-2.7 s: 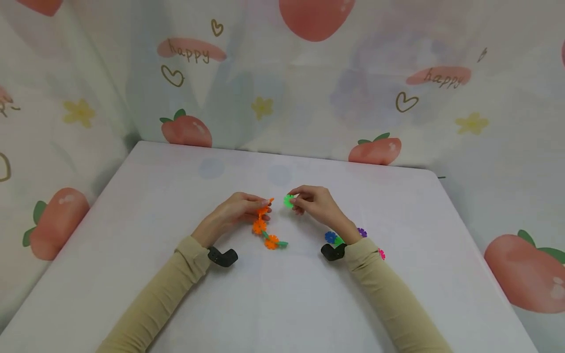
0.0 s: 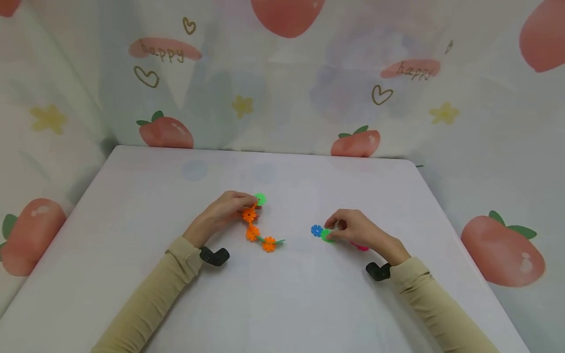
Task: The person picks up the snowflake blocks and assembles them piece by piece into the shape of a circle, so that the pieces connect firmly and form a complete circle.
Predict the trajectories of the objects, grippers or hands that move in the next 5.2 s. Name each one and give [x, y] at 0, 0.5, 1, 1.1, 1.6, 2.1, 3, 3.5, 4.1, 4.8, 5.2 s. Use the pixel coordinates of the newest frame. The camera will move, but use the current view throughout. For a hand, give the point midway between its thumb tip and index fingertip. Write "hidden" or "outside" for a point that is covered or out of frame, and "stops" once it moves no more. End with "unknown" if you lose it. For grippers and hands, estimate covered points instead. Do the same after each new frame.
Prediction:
light green snowflake block: [260, 199] [259, 199] [258, 199] [258, 200] [260, 200] [259, 199] [258, 200] [253, 200] [250, 206] stops
light green snowflake block: [327, 234] [321, 224] [293, 208] [289, 206] [271, 199] [267, 198] [266, 197] [262, 198] [257, 199] stops
blue snowflake block: [316, 230] [316, 230] [316, 230] [316, 230] [316, 230] [316, 230] [316, 230] [316, 230] [317, 230] [307, 224] [293, 210]
right hand: [336, 232] [332, 225] [305, 207] [300, 206] [283, 199] [281, 197] [278, 197] [285, 197] [321, 222] [318, 223] [302, 210]

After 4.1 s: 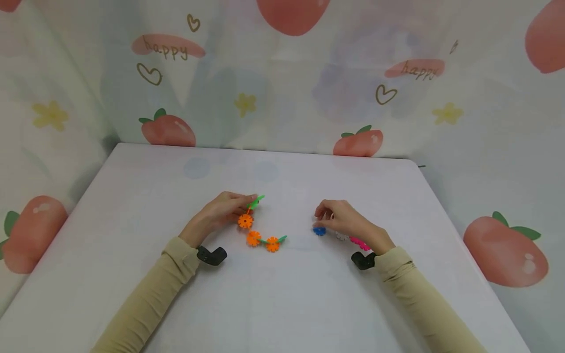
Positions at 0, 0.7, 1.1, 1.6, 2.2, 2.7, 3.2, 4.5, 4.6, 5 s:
blue snowflake block: [320, 229] [310, 223] [296, 210] [274, 198] [266, 199] [264, 202] [251, 191] [255, 196] stops
purple snowflake block: [347, 224] [347, 224] [347, 224] [347, 224] [347, 224] [347, 224] hidden [348, 222] [346, 221] [330, 212]
right hand: [324, 221] [321, 222] [305, 209] [284, 195] [276, 195] [276, 196] [306, 202] [357, 223] [356, 222] [340, 213]

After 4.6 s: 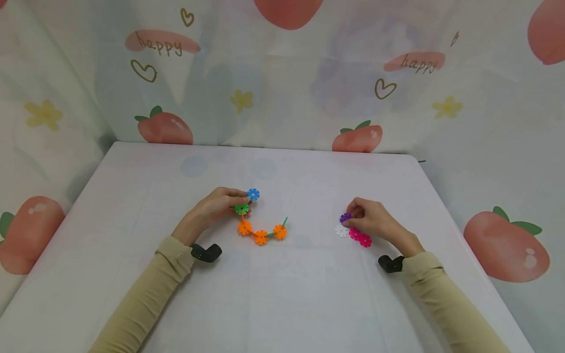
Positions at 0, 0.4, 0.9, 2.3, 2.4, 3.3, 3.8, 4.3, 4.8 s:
purple snowflake block: [345, 218] [329, 209] [300, 200] [265, 193] [263, 192] [250, 188] stops
white snowflake block: [342, 230] [342, 230] [342, 230] [342, 230] [342, 230] [342, 230] [341, 230] [324, 216] [294, 197]
right hand: [355, 219] [339, 210] [310, 198] [280, 193] [286, 194] [344, 220] [352, 229] [335, 213] [308, 195]

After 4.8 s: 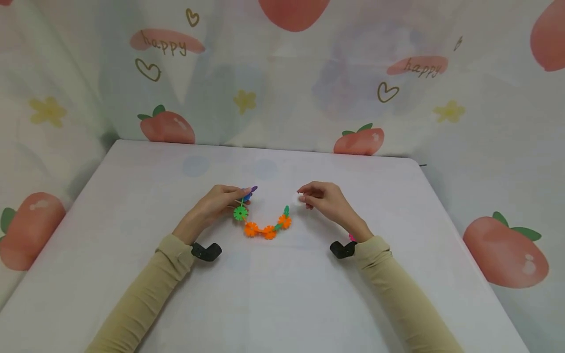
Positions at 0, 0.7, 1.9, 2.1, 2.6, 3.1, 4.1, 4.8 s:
light green snowflake block: [241, 213] [240, 214] [242, 213] [241, 216] [239, 224] stops
light green snowflake block: [243, 203] [243, 204] [244, 203] [242, 206] [238, 214] stops
blue snowflake block: [247, 197] [247, 196] [248, 196] [247, 199] [239, 206] stops
purple snowflake block: [253, 189] [254, 191] [253, 190] [253, 191] [246, 200] stops
white snowflake block: [296, 198] [265, 188] [261, 184] [259, 188] [252, 192] stops
pink snowflake block: [352, 237] [352, 237] [352, 237] [352, 237] [352, 237] [357, 236] [313, 208] [276, 192]
right hand: [310, 196] [279, 185] [280, 181] [298, 189] [342, 217] [364, 233] [324, 207] [288, 194]

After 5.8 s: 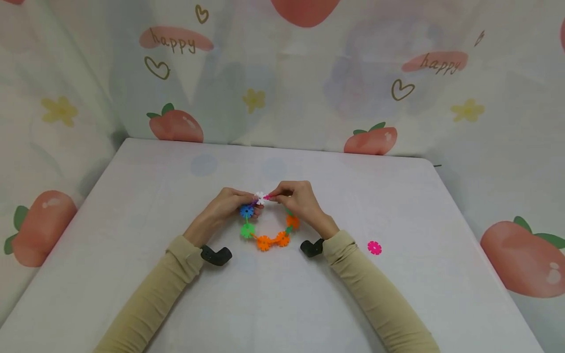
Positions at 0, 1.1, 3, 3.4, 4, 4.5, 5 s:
blue snowflake block: [247, 211] [241, 217] hidden [239, 220] stops
purple snowflake block: [253, 203] [245, 208] hidden [243, 211] stops
white snowflake block: [260, 198] [252, 204] hidden [250, 205] stops
pink snowflake block: [269, 197] [261, 198] hidden [258, 198] stops
pink snowflake block: [374, 248] [374, 248] [319, 212] [296, 199] [269, 195] stops
right hand: [281, 197] [345, 214] [329, 210] [306, 197] [280, 192] [275, 192] [275, 187]

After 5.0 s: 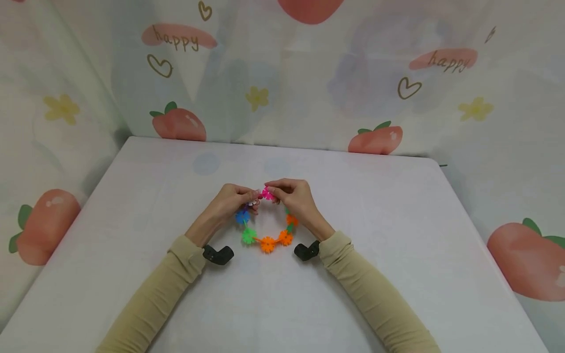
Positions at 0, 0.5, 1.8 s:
pink snowflake block: [260, 196] [260, 197] [268, 204]
pink snowflake block: [268, 194] [270, 196] [277, 203]
right hand: [278, 187] [294, 209] [293, 212]

